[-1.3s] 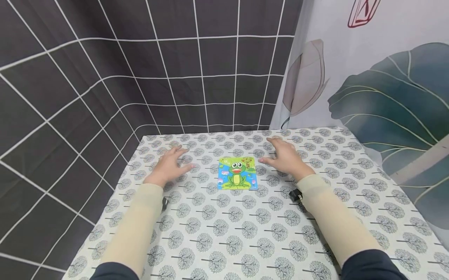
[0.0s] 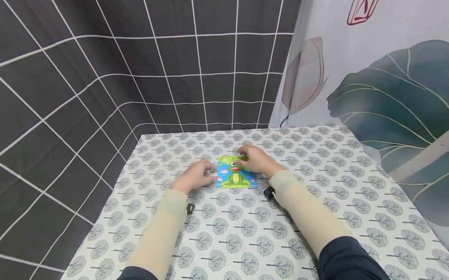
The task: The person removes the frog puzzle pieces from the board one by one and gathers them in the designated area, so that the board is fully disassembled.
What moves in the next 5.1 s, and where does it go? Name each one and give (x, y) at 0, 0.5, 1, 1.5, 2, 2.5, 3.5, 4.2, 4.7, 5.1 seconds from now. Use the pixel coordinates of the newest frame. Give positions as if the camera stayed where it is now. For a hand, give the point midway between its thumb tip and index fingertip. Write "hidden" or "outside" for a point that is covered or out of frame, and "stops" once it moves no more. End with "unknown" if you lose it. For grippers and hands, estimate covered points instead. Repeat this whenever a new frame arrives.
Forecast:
green and blue corner puzzle piece: (224, 161) (224, 161) (224, 161) (224, 161) (224, 161) (224, 161) (224, 161) (227, 160) (230, 159) (235, 159)
right hand: (239, 158) (234, 163) (231, 164) (232, 163) (231, 163) (231, 163) (231, 160) (235, 159) (238, 158) (244, 158)

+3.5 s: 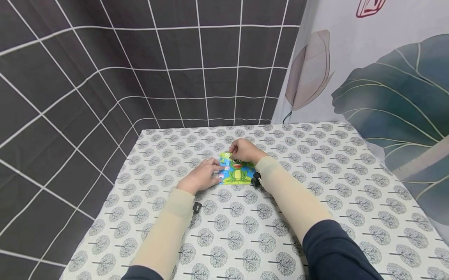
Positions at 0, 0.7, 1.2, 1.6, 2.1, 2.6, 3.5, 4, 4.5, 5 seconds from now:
green and blue corner puzzle piece: (226, 158) (229, 156) (232, 156) (237, 156) (247, 154) (259, 153) (264, 158) stops
right hand: (233, 157) (237, 155) (241, 154) (246, 155) (255, 153) (267, 152) (272, 156) (272, 155) (271, 155) (270, 152)

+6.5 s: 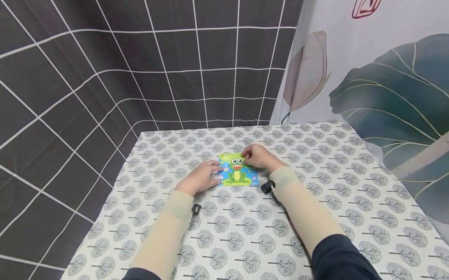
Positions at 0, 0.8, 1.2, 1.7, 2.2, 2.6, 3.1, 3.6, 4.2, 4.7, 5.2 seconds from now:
frog eyes puzzle piece: (237, 159) (237, 159) (237, 159) (237, 159) (237, 159) (237, 158) (236, 158) (238, 157) (243, 157) (250, 156) (258, 155)
right hand: (245, 161) (244, 161) (244, 160) (244, 160) (244, 159) (245, 158) (244, 158) (245, 157) (251, 158) (258, 155) (267, 154)

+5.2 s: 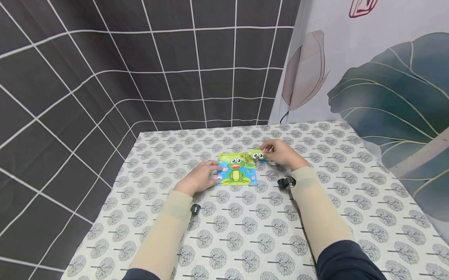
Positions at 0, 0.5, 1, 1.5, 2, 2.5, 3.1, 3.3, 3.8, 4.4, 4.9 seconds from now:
frog eyes puzzle piece: (257, 155) (267, 154) (276, 154) (279, 156) (279, 158) (279, 158) (278, 158) (278, 158) (278, 158) hidden hidden
right hand: (266, 154) (276, 153) (285, 153) (289, 156) (288, 157) (288, 157) (287, 156) (286, 154) (273, 152) (257, 155) (250, 159)

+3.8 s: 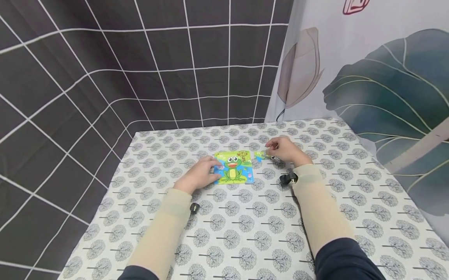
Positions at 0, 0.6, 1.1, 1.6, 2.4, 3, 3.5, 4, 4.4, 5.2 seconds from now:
green corner puzzle piece with tree: (244, 156) (244, 156) (244, 156) (245, 157) (243, 156) (244, 156) (246, 154) (252, 154) (260, 151) (284, 152)
left hand: (225, 171) (239, 172) (242, 173) stops
right hand: (269, 150) (254, 153) (246, 158) (248, 158) (248, 157) (248, 158) (251, 156) (257, 155) (265, 152) (290, 152)

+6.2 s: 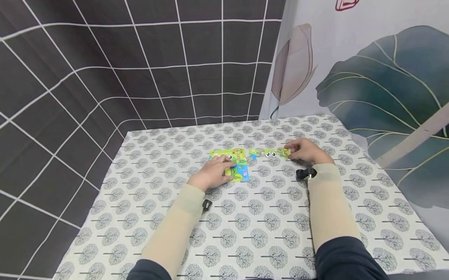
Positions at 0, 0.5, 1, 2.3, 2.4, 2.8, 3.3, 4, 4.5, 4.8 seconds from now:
left hand: (238, 171) (238, 171) (230, 169) (215, 167) stops
right hand: (290, 153) (291, 152) (281, 143) (228, 161) (227, 162) (224, 165) (223, 166) (225, 163) stops

